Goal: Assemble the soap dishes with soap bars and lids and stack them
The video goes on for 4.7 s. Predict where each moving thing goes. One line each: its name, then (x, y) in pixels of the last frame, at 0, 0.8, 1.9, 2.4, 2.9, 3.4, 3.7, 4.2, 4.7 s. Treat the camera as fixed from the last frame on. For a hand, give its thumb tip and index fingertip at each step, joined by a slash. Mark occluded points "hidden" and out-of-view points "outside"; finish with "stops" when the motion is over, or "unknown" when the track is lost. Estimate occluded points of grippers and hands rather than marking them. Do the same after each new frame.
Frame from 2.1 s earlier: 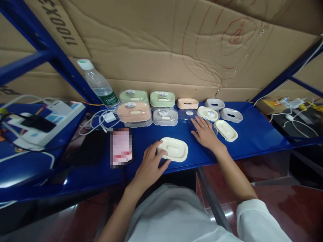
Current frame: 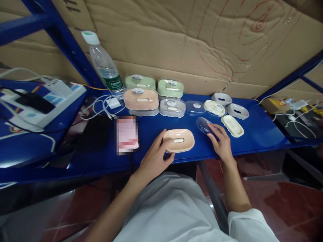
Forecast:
pink soap dish insert: (179, 141) (181, 112) (174, 102) stops
clear lid with sticker: (205, 126) (182, 110) (175, 99) stops
cream soap dish base: (233, 126) (233, 126) (233, 126) (232, 125) (191, 139) (184, 142) (184, 142) (184, 142) (183, 139)
grey soap dish insert: (238, 111) (238, 111) (238, 111) (238, 111) (238, 111) (233, 118) (197, 134) (186, 138) (183, 137)
clear lid with sticker: (195, 108) (195, 108) (195, 108) (178, 136) (164, 131) (160, 132) (162, 132) (175, 127) (183, 135)
clear lid with sticker: (216, 107) (216, 107) (216, 107) (202, 115) stops
left hand: (171, 153)/(174, 139) (172, 148)/(166, 128) (177, 154)/(184, 141) (176, 153)/(181, 142) (165, 142)/(164, 133) (173, 149)/(179, 140) (170, 143)/(171, 132) (174, 139)/(176, 129) (179, 149)/(180, 132)
right hand: (207, 136)/(205, 125) (183, 125)/(182, 110) (211, 120)/(213, 110) (224, 133)/(226, 126) (198, 150)/(190, 142) (229, 121)/(230, 118) (192, 147)/(190, 136) (188, 151)/(186, 138) (191, 148)/(193, 130)

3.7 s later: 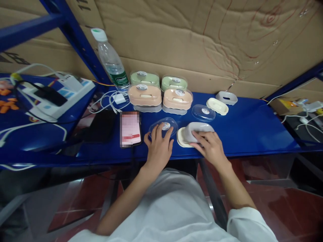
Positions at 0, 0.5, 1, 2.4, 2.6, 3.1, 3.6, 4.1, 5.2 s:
grey soap dish insert: (198, 132) (186, 135) (184, 134) (147, 68) (147, 70) stops
clear lid with sticker: (164, 128) (176, 124) (184, 132) (147, 64) (148, 66) stops
grey soap dish insert: (227, 98) (227, 98) (227, 98) (227, 98) (227, 98) (227, 98) (227, 98) (226, 98) (223, 107)
left hand: (171, 139)/(172, 129) (174, 135)/(177, 125) (180, 146)/(181, 129) (176, 145)/(177, 131) (176, 145)/(179, 136) (176, 145)/(178, 138) (178, 146)/(179, 139) stops
right hand: (193, 145)/(190, 133) (188, 148)/(187, 135) (191, 146)/(194, 127) (150, 76)/(155, 56) (149, 80)/(152, 59) (214, 92)/(215, 86) (215, 111)/(217, 105) (229, 101)/(226, 96) (219, 114)/(220, 108)

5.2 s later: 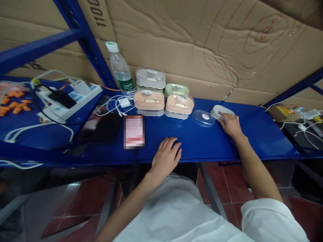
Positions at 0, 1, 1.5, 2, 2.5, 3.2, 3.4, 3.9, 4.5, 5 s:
cream soap dish base: (220, 117) (180, 144) (177, 143) (180, 144) hidden hidden hidden hidden hidden hidden
grey soap dish insert: (222, 113) (179, 140) (176, 141) (178, 141) (193, 128) (179, 85) stops
clear lid with sticker: (203, 118) (204, 124) (178, 139) (180, 140) (195, 125) (180, 82) stops
left hand: (180, 149)/(181, 144) (175, 152)/(176, 138) (175, 151)/(168, 129) (177, 152)/(172, 131) (176, 148)/(173, 131) (160, 141)/(163, 134) (123, 128)/(111, 117) (122, 122)/(101, 114) (115, 142)/(101, 130) (118, 138)/(102, 125)
right hand: (219, 119)/(219, 113) (207, 133)/(207, 123) (185, 152)/(180, 139) (186, 154)/(181, 143) (200, 138)/(202, 122) (186, 94)/(190, 76) (196, 102)/(199, 89) (202, 108)/(205, 96) (211, 137)/(213, 126) (209, 137)/(210, 127)

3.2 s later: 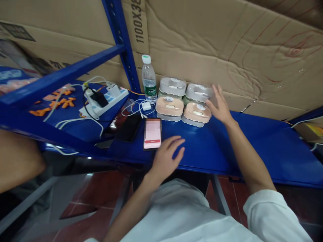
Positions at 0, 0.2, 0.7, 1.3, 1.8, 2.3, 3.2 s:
left hand: (179, 146)/(182, 139) (145, 129)/(136, 118) (143, 123)/(127, 115) (136, 141)/(126, 129) (139, 138)/(127, 125) (139, 138)/(125, 123) (161, 152)/(161, 140)
right hand: (206, 103)/(212, 86) (215, 111)/(219, 98) (221, 117)/(224, 105) (228, 148)/(231, 137) (226, 148)/(227, 138) stops

